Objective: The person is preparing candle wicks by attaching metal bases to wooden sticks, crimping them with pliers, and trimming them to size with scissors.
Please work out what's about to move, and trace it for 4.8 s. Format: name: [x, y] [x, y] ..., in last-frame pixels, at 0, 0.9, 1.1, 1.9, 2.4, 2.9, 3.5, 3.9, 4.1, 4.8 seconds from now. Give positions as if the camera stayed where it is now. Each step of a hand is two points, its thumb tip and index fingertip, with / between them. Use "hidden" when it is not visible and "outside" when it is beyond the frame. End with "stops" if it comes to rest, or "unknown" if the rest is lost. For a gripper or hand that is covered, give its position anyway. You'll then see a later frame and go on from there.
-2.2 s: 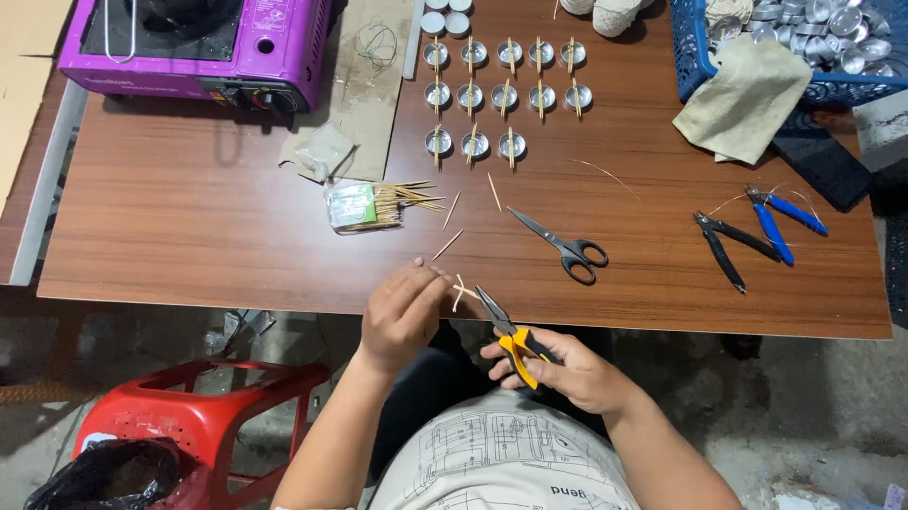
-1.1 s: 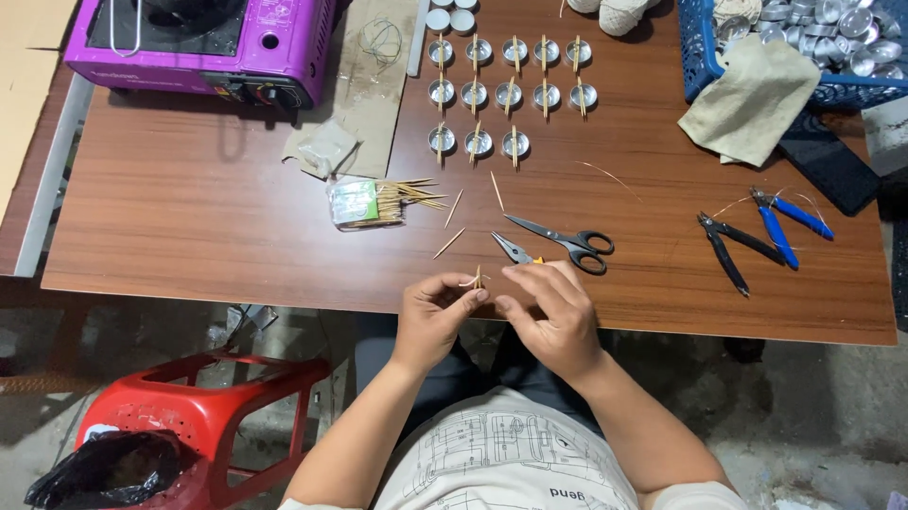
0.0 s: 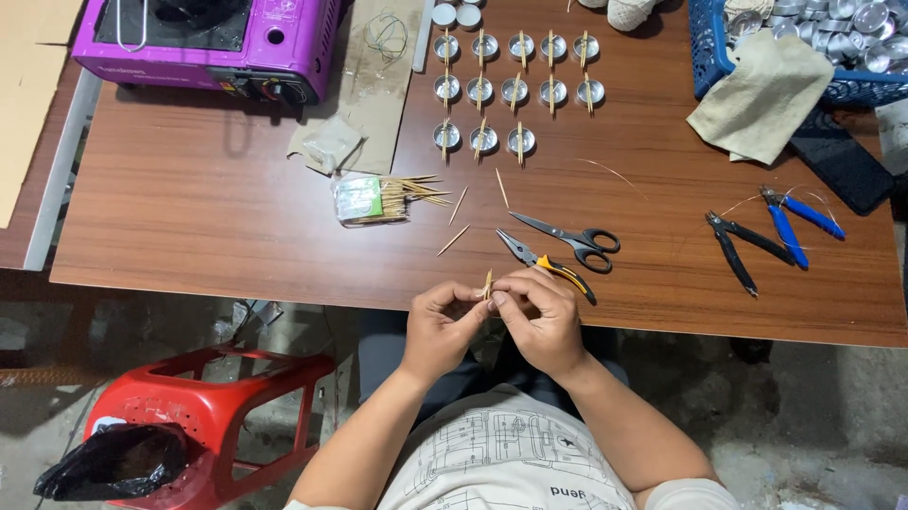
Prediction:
yellow and black needle-nose pliers: [542, 264] [542, 264] [542, 264] [542, 264] [534, 267] [539, 271] [510, 285] [519, 283] [518, 278] [522, 265]
wooden stick wick holder with wick: [488, 288] [491, 288] [492, 288] [492, 285] [490, 276] [488, 274] [485, 273] [487, 275] [486, 275] [470, 262]
left hand: [492, 301]/[485, 294] [499, 300]/[485, 293] [497, 302]/[480, 297] [489, 284]/[489, 282] [480, 279]/[482, 282] [483, 279]/[485, 277] [482, 281]/[481, 281] [483, 280]/[481, 280] [481, 280]/[481, 279] [474, 281]/[480, 280]
right hand: [494, 289]/[491, 287] [486, 297]/[490, 296] [489, 295]/[489, 299] [499, 283]/[492, 278] [548, 300]/[556, 261] [549, 297]/[558, 258] [525, 316]/[530, 267] [536, 319]/[541, 265] [537, 309]/[542, 261] [524, 291]/[542, 252]

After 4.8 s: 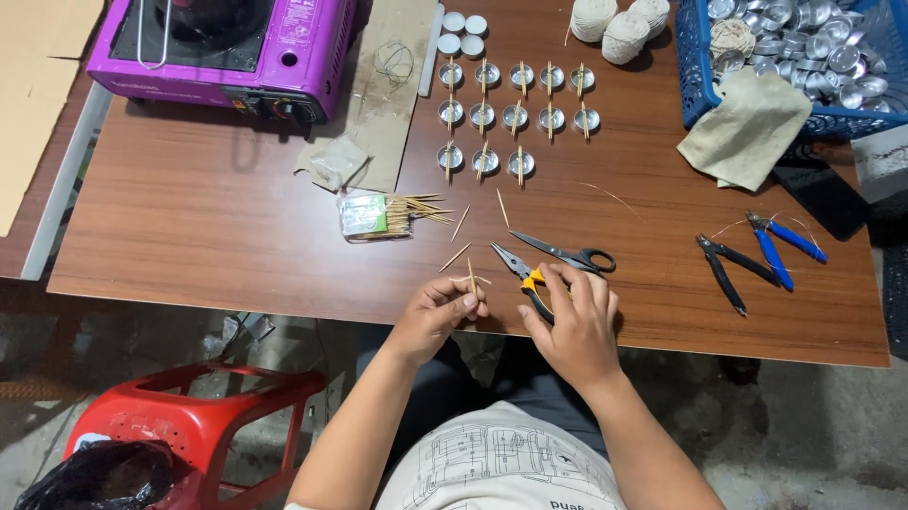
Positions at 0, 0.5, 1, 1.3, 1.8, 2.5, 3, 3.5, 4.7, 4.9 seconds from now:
black-handled scissors: [566, 255] [566, 255] [566, 255] [566, 255] [566, 255] [566, 255] [557, 252] [574, 256] [510, 347] [507, 347]
wooden stick wick holder with wick: [472, 278] [486, 286] [495, 287] [495, 289] [494, 292] [493, 292] [471, 268] stops
left hand: [477, 297]/[483, 296] [489, 303]/[490, 305] [498, 306]/[499, 299] [500, 308]/[502, 301] [500, 306]/[503, 299] [500, 305]/[501, 299] [473, 284]/[477, 280] [474, 283]/[479, 279] [465, 290]/[463, 286] [466, 291]/[464, 285]
right hand: [524, 307]/[542, 269] [490, 289]/[492, 277] [508, 288]/[505, 271] [510, 289]/[504, 278] [513, 290]/[502, 281] [516, 286]/[502, 280] [581, 280]/[566, 257] [594, 282]/[589, 262] [531, 377]/[492, 354] [528, 373]/[488, 355]

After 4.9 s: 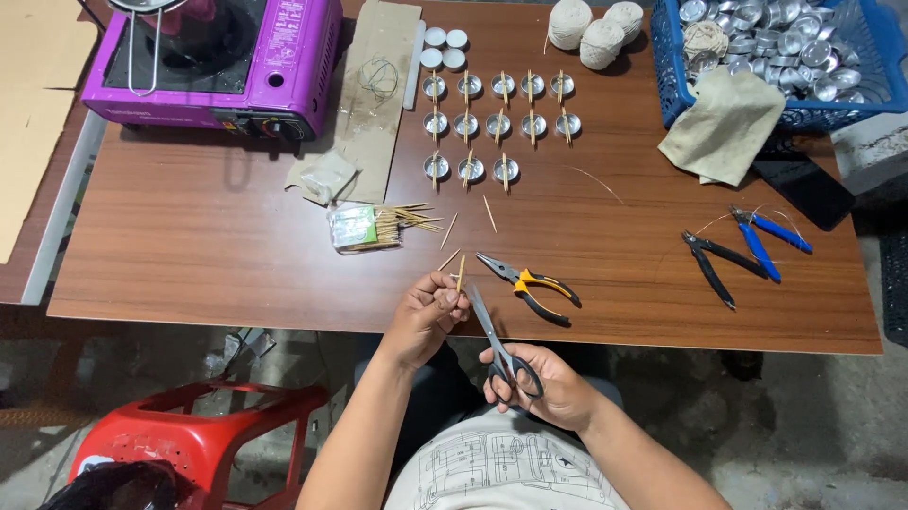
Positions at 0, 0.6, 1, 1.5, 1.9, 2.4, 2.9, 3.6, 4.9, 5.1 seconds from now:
black-handled scissors: [498, 348] [500, 348] [497, 342] [495, 340] [495, 343] [559, 289] [599, 260] [594, 257] [598, 265] [598, 265]
aluminium tealight cup: hidden hidden hidden hidden hidden hidden hidden hidden [783, 26] [740, 21]
right hand: [519, 374]/[481, 358] [521, 373]/[483, 359] [511, 361]/[481, 351] [506, 362]/[480, 350] [504, 365]/[479, 354] [563, 324]/[565, 298] [603, 290]/[608, 265] [595, 291]/[589, 277] [804, 32]/[797, 10] [754, 26]/[758, 3]

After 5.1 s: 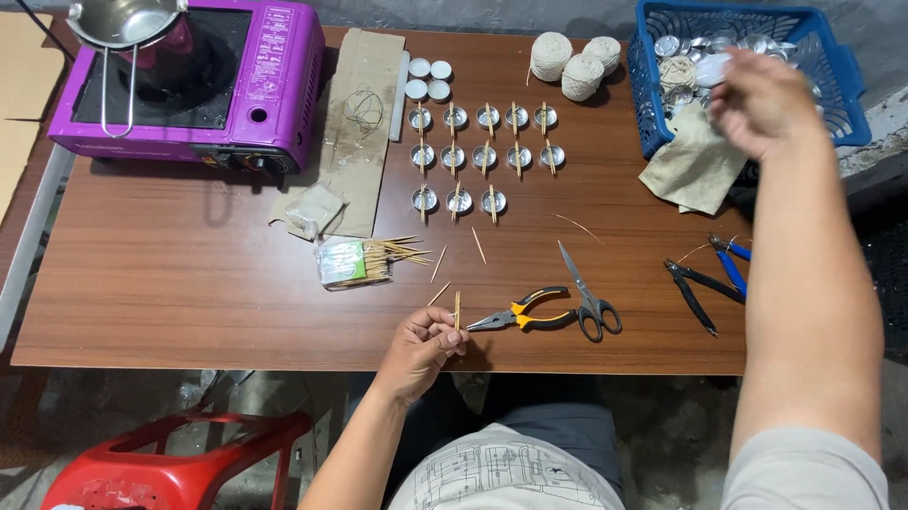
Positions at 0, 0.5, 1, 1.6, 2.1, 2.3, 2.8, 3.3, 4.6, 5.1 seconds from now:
wooden stick wick holder with wick: [457, 312] [457, 313] [458, 313] [457, 312] [485, 315] [486, 307] [528, 213] [524, 199] stops
aluminium tealight cup: [714, 68] [527, 201] stops
wooden toothpick: [438, 295] [438, 295] [438, 295] [438, 295] [438, 295] [438, 295] [438, 295] [438, 295] [398, 288] [427, 293]
left hand: [458, 334]/[455, 325] [460, 333]/[453, 323] [460, 332]/[453, 322] [458, 336]/[453, 326] [486, 333]/[462, 327] [497, 336]/[471, 327] [457, 321]/[446, 323] [460, 326]/[451, 326] [399, 303]/[397, 284] [429, 276]/[426, 275]
right hand: [726, 71]/[728, 48] [530, 216]/[530, 211] [529, 215]/[526, 183] [640, 257]/[635, 270] [490, 330]/[477, 323] [490, 318]/[484, 325] [532, 233]/[538, 222] [528, 209]/[540, 206] [443, 348]/[442, 344] [444, 342]/[451, 338]

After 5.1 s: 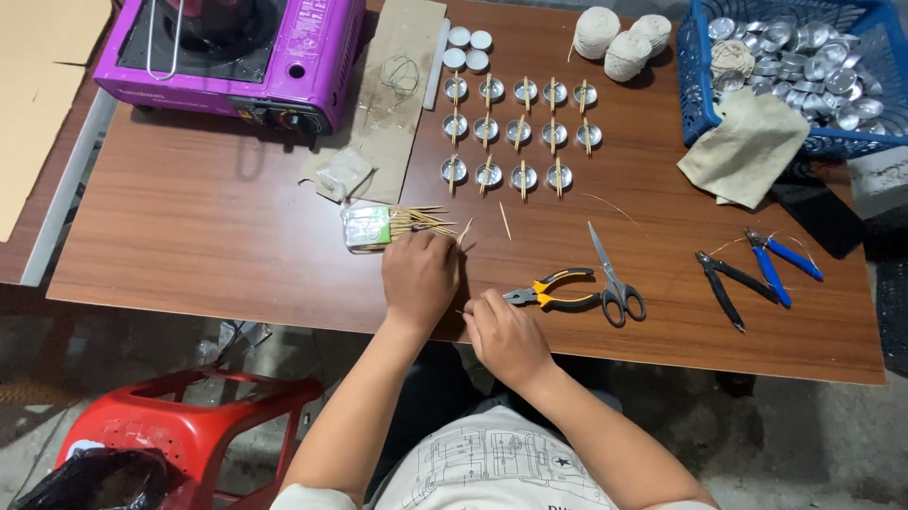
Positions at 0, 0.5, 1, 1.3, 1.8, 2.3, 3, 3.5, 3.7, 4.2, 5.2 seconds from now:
wooden toothpick: [452, 265] [479, 272] [505, 280] [518, 290] [511, 292] [513, 293] [515, 294] [518, 299] [520, 299] [519, 301] [510, 294]
wooden toothpick: [465, 231] [470, 233] [507, 277] [522, 291] [519, 293] [519, 294] [519, 294] [519, 299] [521, 299] [522, 302] [513, 294]
short white wick piece: [463, 313] [469, 314] [518, 293] [523, 294] hidden hidden hidden hidden hidden hidden hidden
left hand: [454, 249]/[452, 247] [454, 243]/[451, 244] [503, 290]/[509, 278] [517, 304]/[521, 297] [511, 303]/[514, 298] [510, 301]/[514, 303] [506, 296]/[509, 313] [509, 302]/[509, 322] [511, 302]/[513, 321] [510, 306]/[505, 327] [499, 299]/[506, 311]
right hand: [464, 316]/[471, 313] [476, 313]/[477, 316] [528, 291]/[524, 289] [529, 287]/[525, 279] [530, 287]/[527, 273] [526, 291]/[529, 281] [524, 293]/[523, 279] [520, 300]/[517, 287] [524, 298]/[518, 288] [524, 303]/[528, 278] [508, 300]/[507, 303]

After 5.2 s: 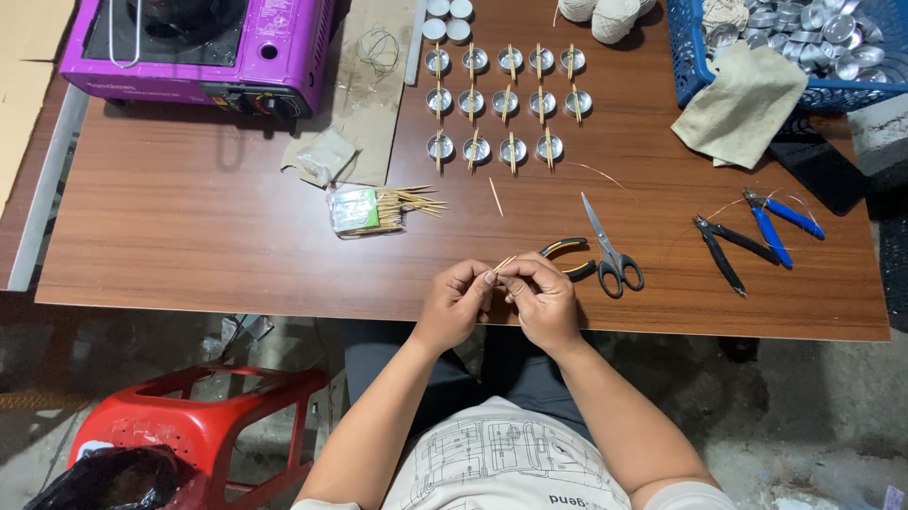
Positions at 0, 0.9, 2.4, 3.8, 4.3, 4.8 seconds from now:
wooden toothpick: [502, 265] [512, 281] [488, 221] [535, 224] stops
wooden toothpick: [505, 265] [514, 281] [490, 221] [535, 224] stops
short white wick piece: hidden hidden [486, 227] [543, 220] [535, 224] hidden
thin copper wire: [602, 173] [602, 173] [602, 173] [589, 195] [591, 183] [591, 183]
left hand: [492, 271]/[500, 283] [508, 278]/[520, 284] [484, 226]/[496, 221] [540, 223]/[542, 229] [534, 227]/[542, 232] [533, 232]/[541, 239]
right hand: [501, 271]/[499, 275] [519, 270]/[515, 270] [540, 245]/[540, 230] [622, 182]/[619, 188] [623, 219]/[635, 201] [624, 280]/[626, 242]

